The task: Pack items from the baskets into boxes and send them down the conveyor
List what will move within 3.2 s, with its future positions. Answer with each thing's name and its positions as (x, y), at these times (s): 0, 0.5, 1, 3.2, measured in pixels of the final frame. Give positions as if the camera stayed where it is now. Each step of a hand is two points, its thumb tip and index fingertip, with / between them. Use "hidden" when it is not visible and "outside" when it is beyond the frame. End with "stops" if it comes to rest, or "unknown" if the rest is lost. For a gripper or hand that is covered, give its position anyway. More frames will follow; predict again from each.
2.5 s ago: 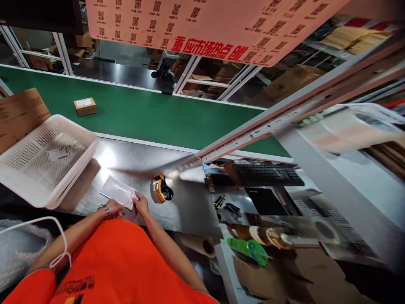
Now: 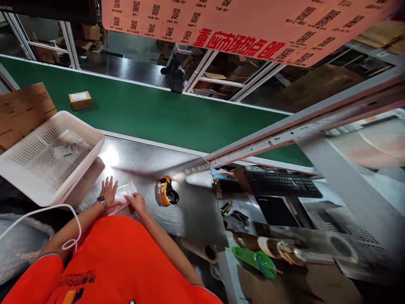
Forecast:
left hand: (121, 202)/(117, 183) (115, 202)/(118, 189) (122, 203)/(127, 193) (123, 201)/(124, 187)
right hand: (126, 196)/(130, 198) (125, 196)/(130, 199) (130, 205)/(131, 201) unknown

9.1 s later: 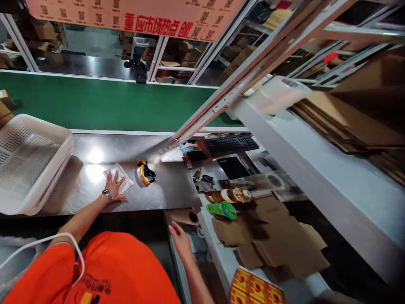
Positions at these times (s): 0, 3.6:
white bubble-wrap pouch: (119, 178) (39, 157)
left hand: (126, 196)/(122, 177) (34, 168)/(25, 160)
right hand: (169, 225)/(171, 224) (134, 205)/(136, 202)

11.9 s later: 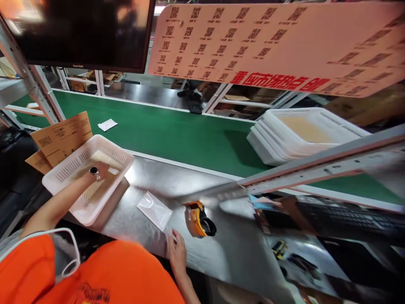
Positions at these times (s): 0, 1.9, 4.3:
white shipping label: hidden (186, 234) (171, 217)
right hand: (170, 232)/(169, 229) (205, 260)/(194, 256) (178, 221)/(179, 225)

